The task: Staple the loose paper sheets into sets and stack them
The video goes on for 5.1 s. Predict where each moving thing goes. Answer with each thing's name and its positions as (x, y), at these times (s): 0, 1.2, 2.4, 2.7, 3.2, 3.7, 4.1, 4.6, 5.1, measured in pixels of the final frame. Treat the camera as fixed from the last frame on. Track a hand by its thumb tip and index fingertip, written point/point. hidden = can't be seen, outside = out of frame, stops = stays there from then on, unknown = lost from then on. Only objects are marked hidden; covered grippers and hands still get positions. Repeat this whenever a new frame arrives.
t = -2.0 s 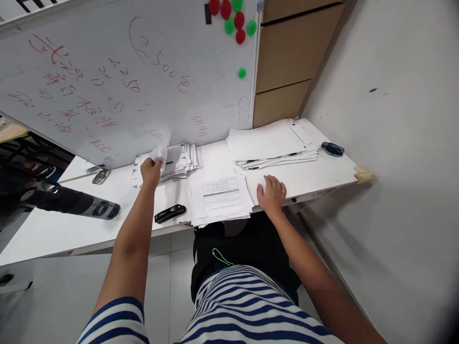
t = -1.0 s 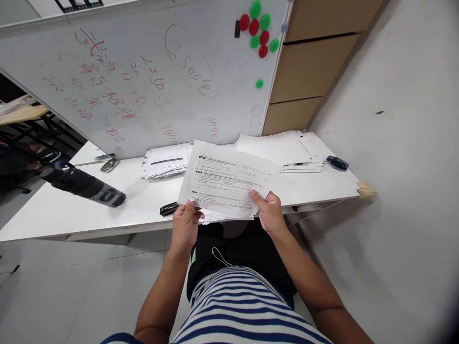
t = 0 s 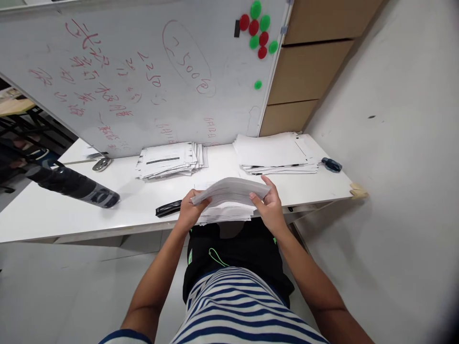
paper set with printed text: (229, 190) (223, 197) (204, 209) (203, 209) (196, 210) (198, 207) (197, 210) (216, 201) (220, 195)
left hand: (211, 198)/(205, 196) (211, 205)/(209, 202) (179, 206)/(175, 199) (178, 207)/(174, 199) (174, 193)/(175, 192) (192, 182)/(185, 178) (166, 187)/(173, 185) (174, 195)/(176, 203) (174, 195)/(177, 202)
right hand: (253, 192)/(262, 174) (241, 204)/(238, 200) (225, 212)/(223, 209) (222, 212)/(221, 209) (218, 208)/(215, 205) (217, 221)/(214, 217) (221, 214)/(217, 214) (250, 202)/(248, 204) (250, 200)/(247, 197)

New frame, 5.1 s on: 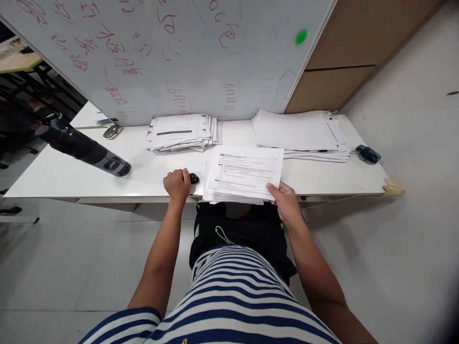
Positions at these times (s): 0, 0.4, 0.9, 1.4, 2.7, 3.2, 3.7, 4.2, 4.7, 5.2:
paper set with printed text: (244, 174) (233, 181) (242, 182) stops
paper set with pencil sketch: (176, 130) (176, 130) (176, 130) (177, 127) (223, 121) (252, 168) (242, 172) (239, 176) (235, 181) (228, 190)
left hand: (184, 171)/(187, 178) (184, 171)/(186, 178) (184, 170)/(186, 178) (195, 135)/(184, 125) (191, 127)/(202, 125) (187, 163)/(214, 164) (216, 177)/(217, 172) (222, 182)/(222, 183) (215, 180)/(214, 177) (184, 180)/(180, 175)
right hand: (267, 183)/(263, 180) (255, 187)/(259, 181) (272, 177)/(280, 168) (272, 176)/(279, 167) (282, 171)/(283, 160) (280, 175)/(275, 169) (266, 182)/(264, 178) (257, 185)/(251, 176) (259, 189)/(255, 183) (247, 190)/(242, 190)

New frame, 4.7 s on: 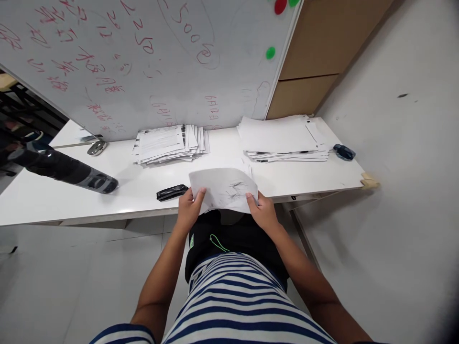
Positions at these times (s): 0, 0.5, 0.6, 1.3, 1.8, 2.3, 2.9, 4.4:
paper set with pencil sketch: (224, 189) (218, 199) (216, 199) (213, 204) (204, 207) (204, 207) (205, 206) (224, 185)
left hand: (204, 190)/(203, 188) (175, 193)/(170, 187) (175, 194)/(171, 188) (175, 197)/(171, 191) (171, 186)/(173, 183) (189, 178)/(185, 175) (171, 187)/(175, 195) (169, 184)/(171, 192)
right hand: (248, 196)/(244, 190) (236, 197)/(233, 198) (233, 197)/(230, 198) (230, 202)/(225, 201) (219, 206)/(217, 198) (218, 206)/(217, 198) (223, 206)/(219, 208) (262, 178)/(272, 166)

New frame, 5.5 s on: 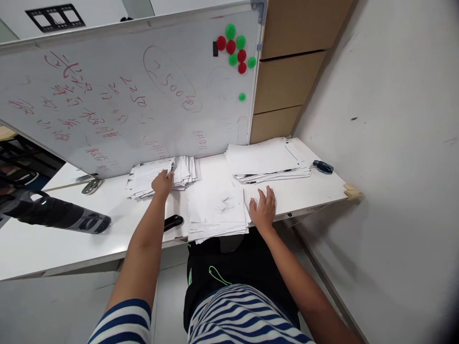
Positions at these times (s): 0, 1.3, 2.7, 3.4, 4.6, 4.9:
paper set with faint handwriting: (152, 176) (210, 201) (217, 207) (217, 212) stops
left hand: (171, 174)/(167, 172) (176, 200)/(179, 195) (204, 214)/(201, 210) (202, 220)/(201, 217) (199, 216)/(199, 211) (199, 215)/(200, 213)
right hand: (254, 200)/(258, 189) (250, 247)/(234, 215) (232, 211)/(231, 206) (235, 217)/(234, 210) (237, 215)/(235, 215) (237, 214)/(239, 220)

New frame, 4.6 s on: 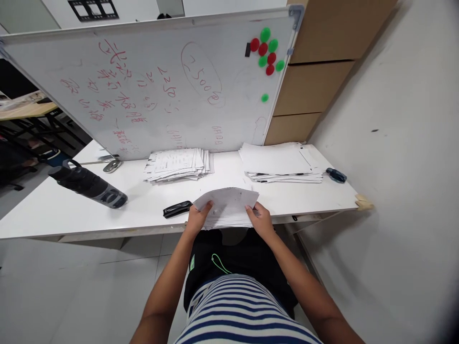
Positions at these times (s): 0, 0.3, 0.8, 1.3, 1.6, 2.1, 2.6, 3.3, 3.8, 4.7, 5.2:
black stapler: (177, 208) (177, 208) (180, 207) (180, 210) (184, 212) (180, 212) (180, 211) (187, 205) stops
paper set with faint handwriting: (226, 203) (227, 201) (226, 213) (215, 219) (211, 220) (210, 217) (210, 217) (232, 212) (239, 205) (225, 200) (226, 200)
left hand: (212, 202)/(211, 199) (212, 201)/(212, 201) (189, 205)/(181, 188) (188, 213)/(185, 207) (193, 217)/(192, 205) (196, 188)/(193, 185) (201, 191)/(196, 186) (181, 202)/(182, 211) stops
right hand: (247, 207)/(245, 207) (248, 206)/(249, 212) (249, 220)/(245, 219) (236, 222)/(233, 219) (230, 222)/(226, 221) (229, 219)/(229, 225) (229, 219)/(231, 226) (253, 215)/(257, 224) (261, 210)/(263, 217) (246, 203)/(247, 202) (251, 200)/(248, 202)

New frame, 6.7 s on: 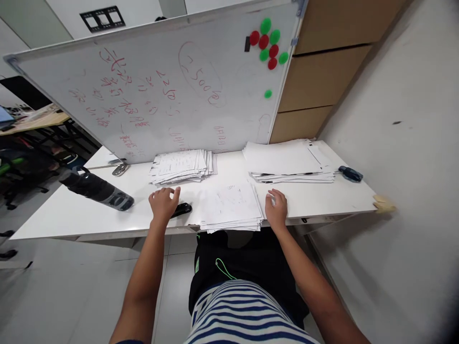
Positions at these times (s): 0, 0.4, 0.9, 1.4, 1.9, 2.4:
paper set with printed tables and oval stamp: (176, 164) (177, 163) (173, 163) (178, 162) (186, 164) (228, 200)
left hand: (179, 188)/(175, 194) (197, 165)/(189, 161) (183, 168)/(184, 163) (180, 165)/(179, 170) (191, 169)/(186, 169) (205, 189)/(202, 185)
right hand: (270, 195)/(268, 191) (269, 194)/(267, 190) (269, 194)/(266, 191) (268, 194)/(266, 191) (262, 196)/(264, 189) (249, 219)/(250, 205)

